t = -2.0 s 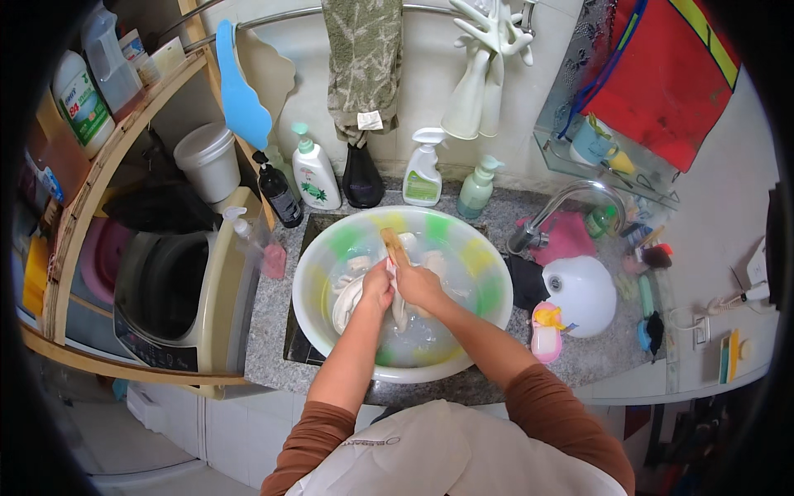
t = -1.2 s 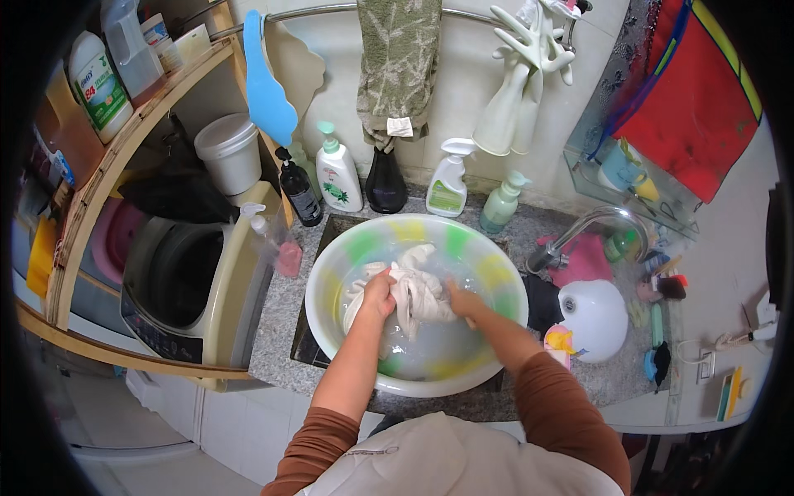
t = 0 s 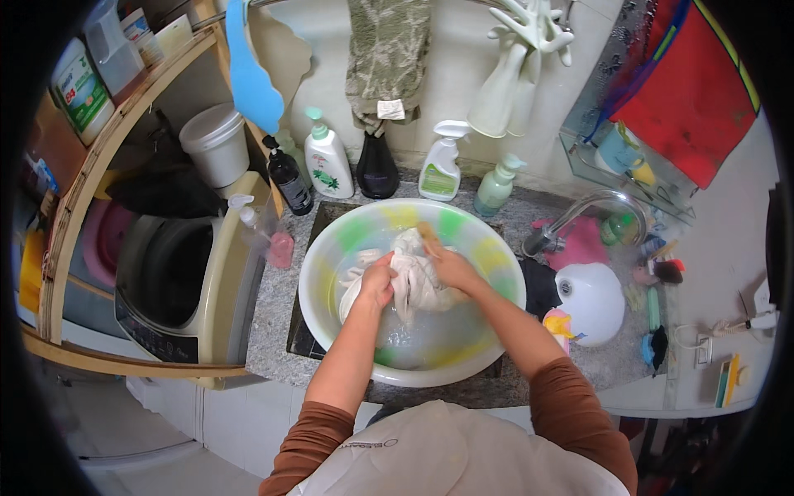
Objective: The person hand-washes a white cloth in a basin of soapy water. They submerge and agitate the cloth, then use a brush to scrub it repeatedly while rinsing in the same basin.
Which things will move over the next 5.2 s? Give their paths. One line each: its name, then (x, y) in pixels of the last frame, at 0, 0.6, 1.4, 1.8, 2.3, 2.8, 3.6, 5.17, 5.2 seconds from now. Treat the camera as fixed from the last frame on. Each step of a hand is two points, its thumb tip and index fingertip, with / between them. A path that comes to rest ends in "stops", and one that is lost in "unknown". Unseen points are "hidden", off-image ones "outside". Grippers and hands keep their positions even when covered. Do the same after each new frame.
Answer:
white cloth: (407, 275) (397, 280) (403, 276) (394, 281) (378, 285) (407, 277) stops
wooden scrub brush with red and white bristles: (438, 250) (419, 281) (463, 283) (418, 280) (418, 250) (460, 290) (438, 259) (465, 292) (463, 293)
left hand: (399, 272)/(403, 251) (392, 264)/(394, 251) (384, 253)/(388, 243) (391, 264)/(392, 248) (405, 267)/(410, 252) (393, 260)/(391, 247) (387, 256)/(392, 248) (398, 259)/(402, 249) (396, 260)/(400, 250)
right hand: (436, 260)/(431, 241) (419, 292)/(413, 267) (455, 285)/(450, 264) (421, 290)/(411, 269) (414, 255)/(409, 236) (445, 277)/(443, 260) (428, 263)/(428, 243) (448, 288)/(446, 268) (445, 287)/(443, 267)

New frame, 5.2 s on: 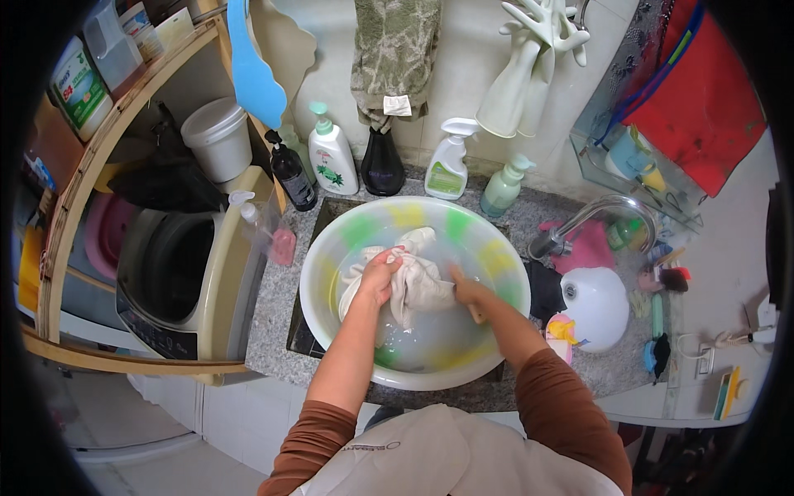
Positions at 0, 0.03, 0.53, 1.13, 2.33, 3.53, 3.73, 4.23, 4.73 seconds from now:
white cloth: (409, 278) (410, 278) (395, 279) (404, 278) (410, 280) (446, 269) (427, 275) (437, 256) (390, 266)
wooden scrub brush with red and white bristles: (466, 293) (464, 293) (410, 281) (449, 260) (542, 264) (549, 279) stops
left hand: (399, 259)/(403, 249) (398, 260)/(402, 250) (391, 257)/(401, 249) (412, 267)/(420, 258) (403, 258)/(401, 249) (382, 286)/(381, 269) (375, 261)/(366, 256) (446, 160)/(454, 177) (363, 240)/(368, 209)
right hand: (450, 288)/(448, 268) (446, 288)/(445, 267) (402, 284)/(400, 257) (439, 259)/(439, 247) (545, 281)/(538, 257) (509, 202)/(511, 201) (500, 219)/(505, 218) (451, 205)/(457, 192) (444, 287)/(438, 261)

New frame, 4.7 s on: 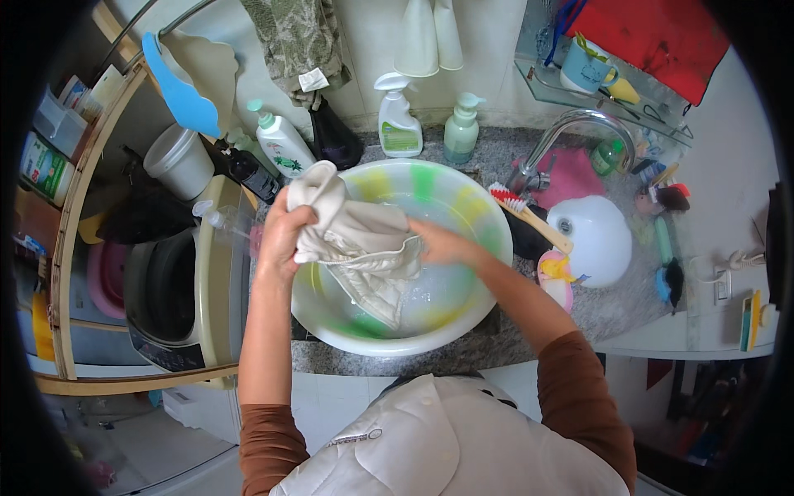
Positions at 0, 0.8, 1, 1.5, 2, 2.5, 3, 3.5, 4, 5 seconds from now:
white cloth: (354, 236) (324, 238) (340, 246) (334, 261) (363, 244) (379, 255) (369, 250) (368, 249) (368, 250) (345, 247)
white soap bar: (557, 293) (557, 293) (557, 293) (557, 293) (557, 293) (557, 293) (556, 291) (555, 289) (559, 283) (336, 247)
left hand: (312, 215)/(314, 185) (261, 217)/(275, 199) (266, 249)/(277, 234) (287, 270)/(293, 260) (308, 248)/(331, 239) (332, 250)/(337, 245) (333, 264)/(341, 247) (336, 264)/(341, 241) (336, 261)/(341, 250) (311, 273)/(313, 241)
right hand: (420, 246)/(409, 219) (391, 219)/(383, 206) (391, 198)/(387, 198) (376, 199)/(369, 192) (389, 157)/(382, 160) (492, 239)/(488, 217) (547, 298)/(556, 277) (552, 295)/(556, 275) (549, 285)/(560, 261) (332, 243)/(328, 242)

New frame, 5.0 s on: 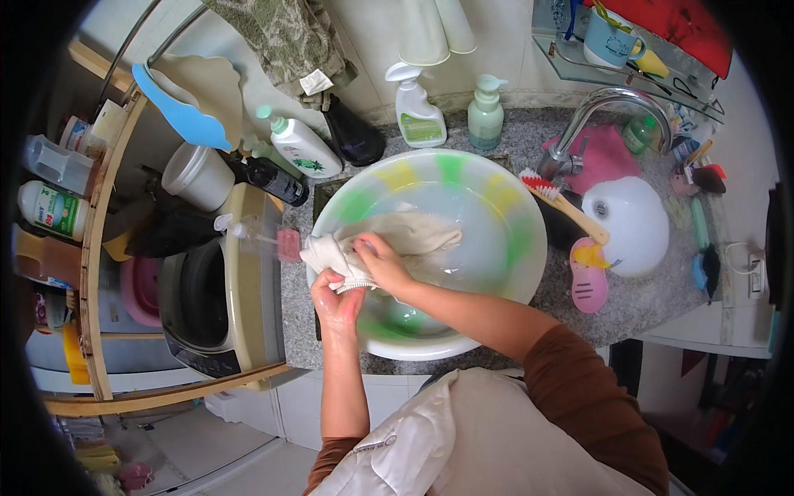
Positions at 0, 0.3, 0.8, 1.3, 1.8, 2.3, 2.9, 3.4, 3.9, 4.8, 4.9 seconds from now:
white cloth: (372, 248) (355, 255) (348, 248) (361, 249) (384, 252) (370, 243) (379, 299) (365, 301) (350, 319) (372, 296) (391, 292)
white soap bar: (363, 248) (356, 241) (385, 268) (377, 238) (412, 219) (420, 169) hidden hidden hidden (446, 231) (468, 227)
left hand: (338, 277)/(340, 243) (330, 272)/(329, 239) (302, 244)/(297, 222) (353, 245)/(351, 203) (380, 246)/(377, 231) (324, 187)/(341, 202) (309, 272)/(336, 260) (296, 292)/(315, 277) (280, 305)/(308, 286) (309, 270)/(312, 279) (336, 283)/(327, 281)
right hand: (359, 244)/(356, 243) (352, 239)/(346, 242) (374, 274)/(375, 253) (362, 250)/(361, 229) (400, 238)/(391, 231) (399, 176)/(397, 162) (349, 274)/(344, 282) (329, 288)/(324, 288) (339, 288)/(336, 292) (429, 223)/(429, 219) (450, 218)/(449, 213)

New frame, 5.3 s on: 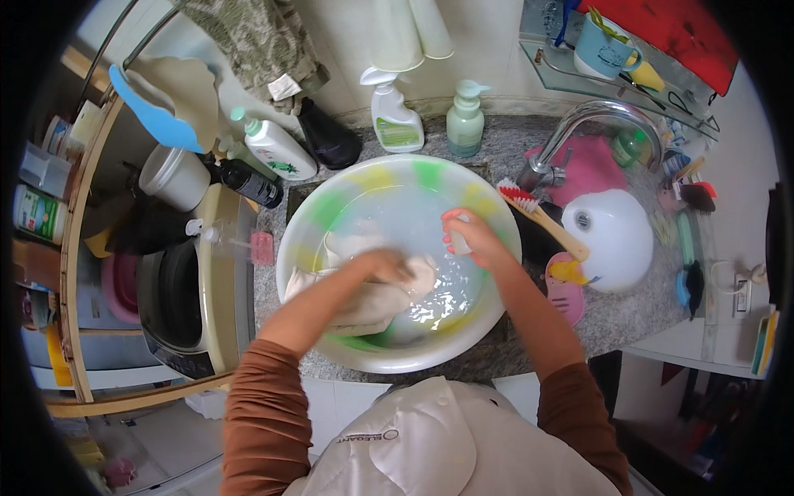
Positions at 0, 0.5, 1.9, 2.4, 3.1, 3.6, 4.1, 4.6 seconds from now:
white cloth: (366, 288) (375, 269) (357, 268) (377, 262) (375, 250) (375, 264) (388, 265) (370, 269)
white soap bar: (460, 238) (446, 237) (352, 262) (391, 221) (332, 289) (433, 237) (433, 246) (385, 227)
left hand: (401, 278)/(403, 260) (410, 256)/(421, 242) (352, 236)/(370, 229) (351, 226)/(371, 221) (348, 238)/(366, 230) (351, 260)/(346, 264) (405, 208)/(391, 210) (358, 213)/(375, 207)
right hand: (445, 224)/(445, 220) (434, 217)/(432, 210) (343, 265)/(339, 254) (369, 229)/(367, 225) (332, 287)/(326, 283) (416, 243)/(419, 238) (423, 248)/(422, 245) (371, 221)/(379, 206)

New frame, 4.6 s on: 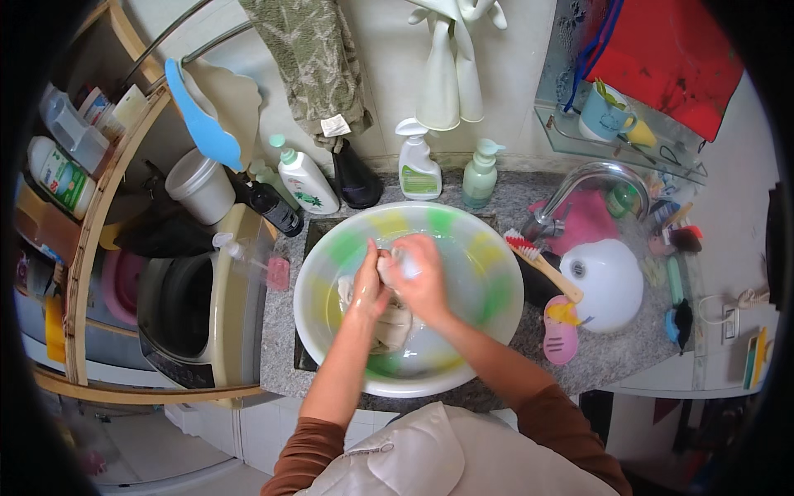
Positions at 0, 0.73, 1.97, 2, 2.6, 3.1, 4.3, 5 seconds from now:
white cloth: (387, 303) (409, 305) (395, 312) stops
white soap bar: (408, 264) (367, 312) (412, 285) (401, 294) (372, 292) (380, 278) (550, 336) (550, 336)
left hand: (381, 251)/(397, 246) (359, 269)/(369, 275) (360, 264)/(375, 260) (362, 266)/(376, 263) (378, 271)/(390, 263) (385, 264)/(397, 265) (384, 264)/(401, 262) (378, 264)/(389, 259)
right hand: (397, 258)/(404, 245) (362, 316)/(358, 307) (402, 275)/(401, 270) (395, 282)/(395, 276) (371, 283)/(372, 276) (380, 280)/(377, 266) (384, 278)/(389, 274) (375, 300)/(375, 278)

